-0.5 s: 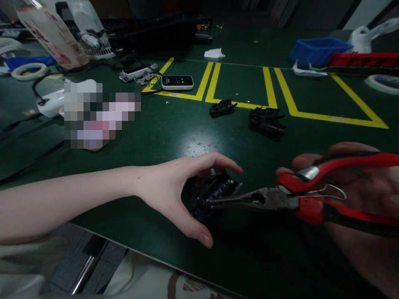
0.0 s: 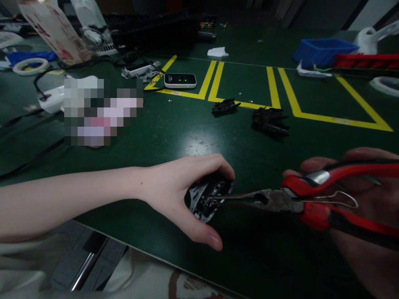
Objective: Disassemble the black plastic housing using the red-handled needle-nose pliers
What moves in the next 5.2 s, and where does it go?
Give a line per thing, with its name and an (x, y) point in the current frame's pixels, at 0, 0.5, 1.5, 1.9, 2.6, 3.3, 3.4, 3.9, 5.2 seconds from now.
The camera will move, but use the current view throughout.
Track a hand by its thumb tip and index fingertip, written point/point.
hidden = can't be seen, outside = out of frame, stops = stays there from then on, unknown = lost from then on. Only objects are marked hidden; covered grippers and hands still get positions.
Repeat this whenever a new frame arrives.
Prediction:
red-handled needle-nose pliers: hidden hidden (277, 189) (281, 196) (269, 193) (305, 163) (311, 158) (268, 155) (267, 152)
black plastic housing: (209, 196) (207, 199) (209, 188) (206, 194) (205, 199) (205, 201) (203, 203) (202, 199) (205, 189)
left hand: (191, 247)/(235, 188) (191, 252)/(243, 191) (208, 233)/(237, 176) (194, 245)/(233, 189) (198, 242)/(234, 193) (202, 241)/(237, 194) (202, 242)/(238, 192) (202, 219)/(233, 193) (193, 205)/(230, 199)

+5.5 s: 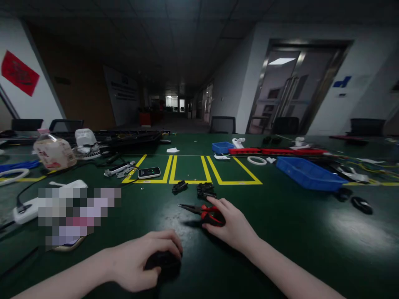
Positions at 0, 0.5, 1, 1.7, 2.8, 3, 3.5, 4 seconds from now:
red-handled needle-nose pliers: (204, 213) (215, 215) (214, 227) (218, 233) (222, 239) stops
black plastic housing: (162, 263) (167, 255) (170, 239) (187, 245) (194, 251) (194, 250) (196, 254) (196, 255)
left hand: (153, 278)/(179, 262) (166, 271)/(184, 251) (174, 257)/(183, 218) (202, 256)/(202, 246) (205, 271)/(211, 256) (207, 266)/(212, 254) (208, 275)/(213, 257) (209, 278)/(213, 257)
right hand: (206, 217)/(206, 202) (207, 214)/(208, 202) (216, 230)/(210, 219) (219, 231)/(212, 223) (225, 237)/(215, 230) (225, 236)/(217, 230) (224, 236)/(216, 232) (225, 234)/(218, 230)

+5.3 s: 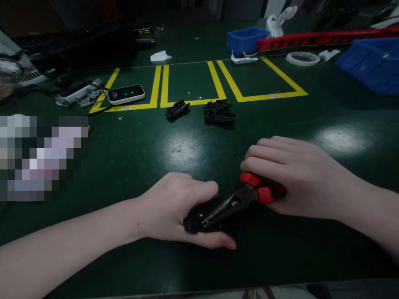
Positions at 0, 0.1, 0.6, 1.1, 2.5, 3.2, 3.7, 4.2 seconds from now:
red-handled needle-nose pliers: (255, 189) (258, 189) (253, 194) (251, 198) (257, 168) (259, 163) (270, 176) (260, 186)
black plastic housing: (211, 218) (212, 218) (208, 226) (209, 235) (218, 257) (215, 248) (208, 225) (206, 212)
left hand: (241, 246)/(200, 213) (244, 249)/(201, 214) (242, 272)/(192, 221) (235, 292)/(191, 223) (236, 271)/(203, 239) (227, 280)/(212, 234) (230, 262)/(216, 228) (227, 236)/(233, 197)
right hand: (254, 178)/(248, 177) (256, 176)/(250, 176) (254, 187)/(251, 190) (252, 193)/(253, 198) (252, 165)/(251, 163) (251, 159)/(250, 157) (258, 167)/(246, 160) (256, 175)/(243, 170)

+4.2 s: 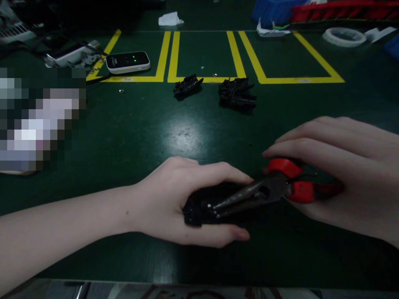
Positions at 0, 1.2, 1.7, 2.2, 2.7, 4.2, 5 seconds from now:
red-handled needle-nose pliers: (289, 184) (281, 187) (276, 187) (274, 183) (275, 188) (290, 165) (282, 177)
black plastic housing: (218, 208) (221, 211) (220, 207) (223, 213) (225, 213) (221, 176) (218, 182)
left hand: (246, 238)/(254, 194) (252, 252)/(251, 206) (249, 242)/(236, 208) (255, 256)/(221, 213) (252, 259)/(215, 208) (250, 200)/(239, 165) (251, 208)/(264, 160)
right hand: (284, 169)/(268, 162) (278, 168)/(269, 170) (275, 175)/(265, 176) (273, 171)/(265, 174) (280, 174)/(258, 173) (295, 156)/(282, 144) (291, 172)/(277, 168)

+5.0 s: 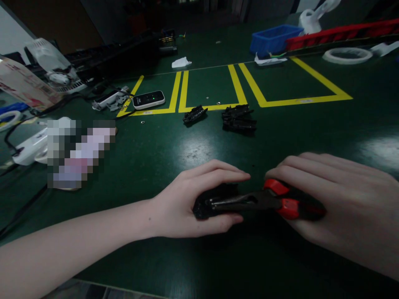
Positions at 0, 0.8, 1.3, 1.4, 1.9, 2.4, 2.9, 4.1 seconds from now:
red-handled needle-nose pliers: (279, 199) (288, 188) (285, 190) (285, 186) (287, 186) (295, 198) (297, 206) (296, 207)
black plastic housing: (217, 202) (219, 188) (211, 185) (212, 185) (217, 189) (216, 196) (214, 208) (216, 207)
left hand: (246, 227)/(255, 183) (237, 222)/(253, 146) (229, 201)/(241, 156) (228, 200)/(241, 157) (235, 218)/(251, 155) (239, 249)/(250, 165) (252, 278)/(248, 183) (250, 276)/(247, 215)
right hand: (288, 194)/(273, 190) (298, 187)/(288, 180) (291, 188)/(278, 178) (289, 187)/(278, 177) (295, 189)/(285, 183) (288, 194)/(293, 200) (294, 205)/(294, 208) (288, 205)/(291, 210)

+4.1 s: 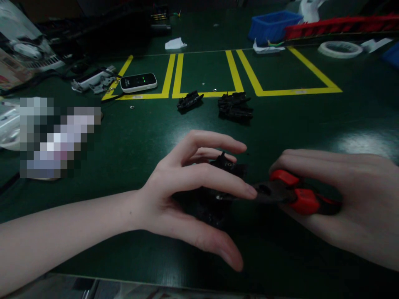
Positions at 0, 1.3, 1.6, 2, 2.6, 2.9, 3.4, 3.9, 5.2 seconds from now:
red-handled needle-nose pliers: (291, 192) (292, 188) (287, 183) (295, 187) (299, 188) (299, 190) (297, 189) (298, 189) (289, 187)
black plastic housing: (213, 193) (212, 186) (210, 178) (213, 183) (213, 186) (213, 186) (214, 188) (214, 188) (211, 184)
left hand: (249, 260)/(246, 200) (259, 244)/(245, 150) (253, 225)/(246, 146) (245, 241)/(247, 176) (250, 254)/(246, 188) (253, 259)/(252, 186) (251, 266)/(239, 197) (249, 264)/(243, 197) (250, 249)/(231, 197)
right hand: (283, 190)/(286, 195) (288, 188)/(291, 191) (286, 183)/(288, 186) (294, 185)/(288, 180) (288, 185)/(289, 180) (291, 187)/(288, 180) (288, 188)/(283, 181) (289, 188)/(283, 181) (281, 188)/(283, 188)

